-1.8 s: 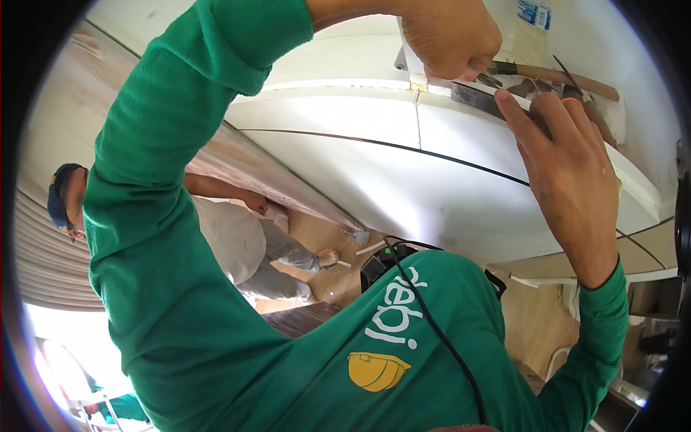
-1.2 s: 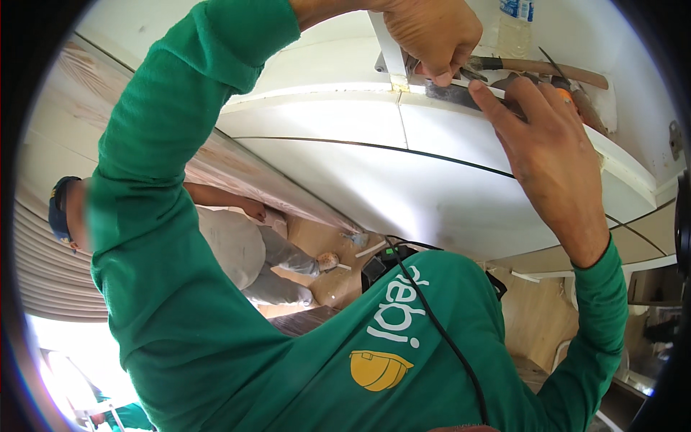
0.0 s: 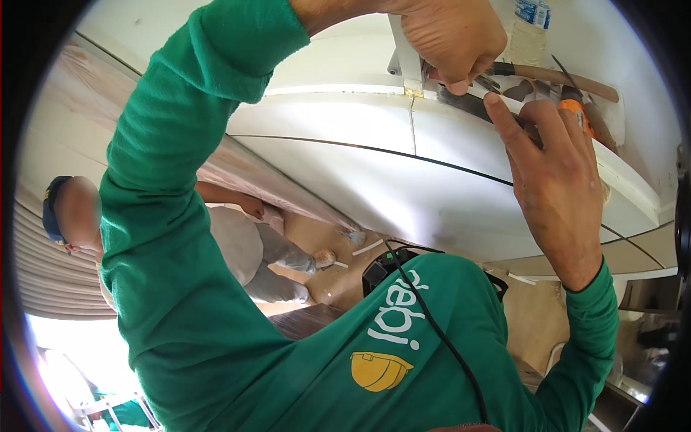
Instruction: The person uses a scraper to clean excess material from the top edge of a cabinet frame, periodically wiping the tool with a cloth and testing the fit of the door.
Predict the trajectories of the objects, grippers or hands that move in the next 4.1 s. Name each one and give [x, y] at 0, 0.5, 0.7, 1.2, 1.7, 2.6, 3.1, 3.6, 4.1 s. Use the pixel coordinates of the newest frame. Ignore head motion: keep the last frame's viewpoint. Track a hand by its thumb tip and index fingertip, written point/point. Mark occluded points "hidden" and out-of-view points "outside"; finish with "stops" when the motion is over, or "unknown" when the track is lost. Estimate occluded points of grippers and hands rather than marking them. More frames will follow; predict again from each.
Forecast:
wooden-handled scraper knife: [493, 113] [499, 110] [495, 108] [496, 114] [503, 117] [492, 109] [497, 110] [634, 148] [624, 113]
left hand: [459, 90]/[433, 73] [459, 81]/[433, 66] [456, 80]/[433, 67] [452, 80]/[434, 69] [448, 79]/[429, 68] [443, 70]/[426, 65] [441, 68]/[434, 66] [422, 97]/[373, 59] [407, 117]/[411, 110]
right hand: [522, 144]/[493, 99] [525, 137]/[496, 94] [521, 135]/[492, 93] [526, 150]/[495, 99] [528, 153]/[502, 103] [515, 138]/[488, 94] [516, 132]/[499, 97] [632, 176]/[627, 121] [629, 134]/[621, 103]

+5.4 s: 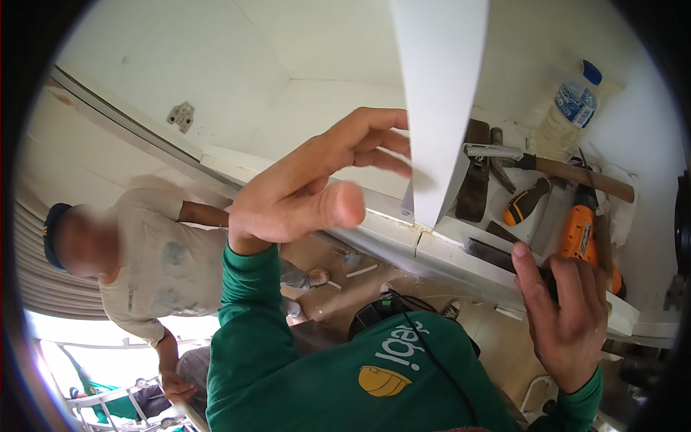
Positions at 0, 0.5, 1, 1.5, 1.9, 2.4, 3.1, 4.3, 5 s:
wooden-handled scraper knife: [515, 264] [518, 267] [517, 265] [504, 260] [546, 249] [501, 234] [491, 229] [480, 227] [478, 228]
left hand: [373, 200]/[397, 112] [316, 265]/[397, 132] [322, 250]/[393, 130] [336, 237]/[388, 132] [388, 233]/[366, 189] [456, 286]/[458, 256] [461, 279]/[467, 246] stops
right hand: [537, 291]/[522, 244] [537, 297]/[518, 245] [540, 298]/[521, 243] [527, 290]/[507, 239] [553, 277]/[553, 225] [528, 252]/[507, 226] [522, 249]/[500, 227] [511, 248]/[481, 220] [520, 246]/[483, 220]

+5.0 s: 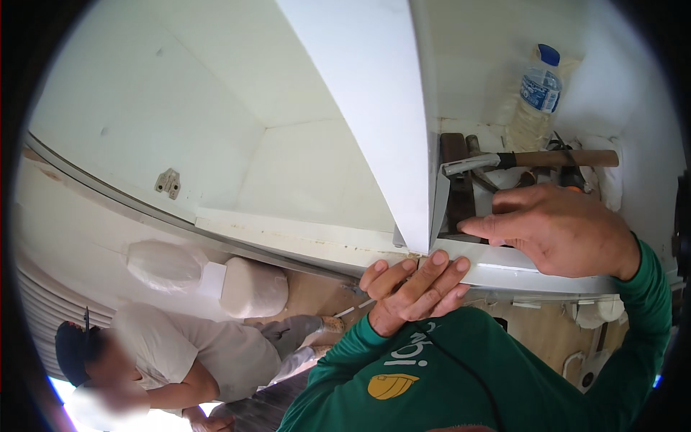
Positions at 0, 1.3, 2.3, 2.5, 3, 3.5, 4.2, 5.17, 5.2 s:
wooden-handled scraper knife: [473, 239] [563, 369] [604, 310] [603, 319] [593, 341] [628, 316] [644, 277] stops
left hand: [463, 291]/[464, 261] [572, 267]/[575, 248] [619, 255]/[617, 232] [612, 261]/[612, 226] [573, 252]/[573, 233] [572, 269]/[571, 238] [573, 275]/[550, 219] [630, 279]/[619, 246] [630, 278]/[618, 245]
right hand: [517, 244]/[476, 229] [586, 373]/[579, 339] [598, 322]/[613, 292] [602, 326]/[609, 302] [588, 353]/[596, 325] [620, 338]/[638, 315] [647, 294]/[653, 277] [648, 288]/[653, 277] [649, 288]/[653, 277]

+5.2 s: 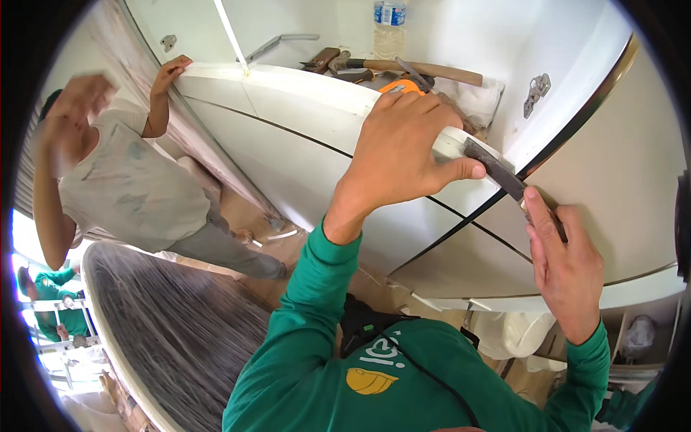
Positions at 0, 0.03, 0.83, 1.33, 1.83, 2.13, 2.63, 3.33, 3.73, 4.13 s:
wooden-handled scraper knife: [518, 192] [520, 191] [516, 186] [521, 192] [510, 186] [504, 179] [498, 185] [507, 173] [496, 171] [553, 246]
left hand: [481, 180]/[453, 128] [481, 178]/[453, 128] [474, 169]/[424, 110] [469, 167]/[420, 112] [453, 191]/[419, 111] [420, 164]/[389, 91] [410, 157]/[386, 96] [408, 156]/[387, 93] [398, 146]/[382, 90] [441, 145]/[450, 117]
right hand: [535, 234]/[526, 189] [536, 234]/[528, 189] [536, 224]/[527, 184] [539, 236]/[530, 193] [532, 230]/[523, 186] [528, 222]/[514, 178] [511, 226]/[506, 185] [531, 215]/[511, 169] [525, 212]/[510, 168] [546, 277]/[566, 245]

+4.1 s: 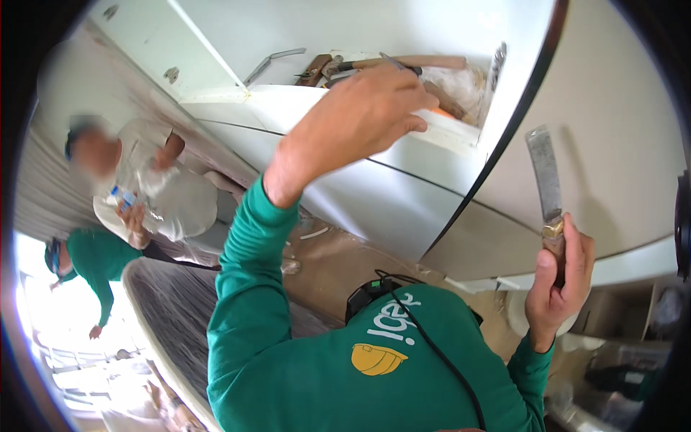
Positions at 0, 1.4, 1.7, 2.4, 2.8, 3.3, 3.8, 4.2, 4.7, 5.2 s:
wooden-handled scraper knife: [552, 216] [546, 311] [540, 289] [350, 210] [316, 60] [357, 39] [309, 184] [293, 126] [303, 88] [298, 84]
left hand: [424, 131]/[429, 104] [446, 119]/[457, 110] [373, 140]/[399, 117] [370, 243]/[380, 225] [330, 68]/[329, 39] [350, 53]/[351, 29] [327, 219]/[303, 175] [276, 158]/[287, 118] [273, 109]/[290, 84] [283, 104]/[290, 76]
right hand: [549, 249]/[566, 214] [528, 333]/[553, 316] [510, 342]/[548, 320] [317, 196]/[298, 129] [329, 99]/[323, 33] [362, 34]/[418, 25] [331, 161]/[314, 158] [285, 119]/[286, 118] [258, 117]/[258, 86] [296, 100]/[302, 84]

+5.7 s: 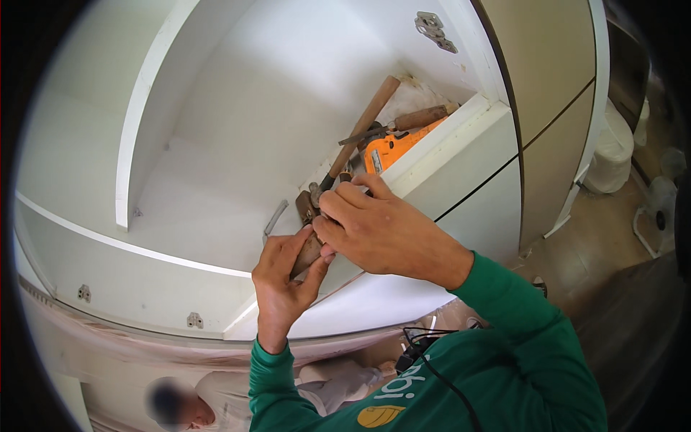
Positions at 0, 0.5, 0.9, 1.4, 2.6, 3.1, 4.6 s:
wooden-handled scraper knife: [322, 231] [320, 233] [331, 216] [323, 204] [324, 199] [314, 206] [310, 217]
left hand: [326, 254]/[310, 228] [313, 259]/[298, 224] [318, 245]/[305, 210] [308, 234]/[296, 203] [304, 223]/[299, 186] [296, 237]/[290, 198] [295, 241]/[288, 201]
right hand: [329, 249]/[332, 228] [335, 254]/[318, 224] [382, 174]/[369, 172] [364, 178]/[367, 170] [376, 175]/[370, 174] [368, 181]/[366, 177] [362, 190]/[363, 190]

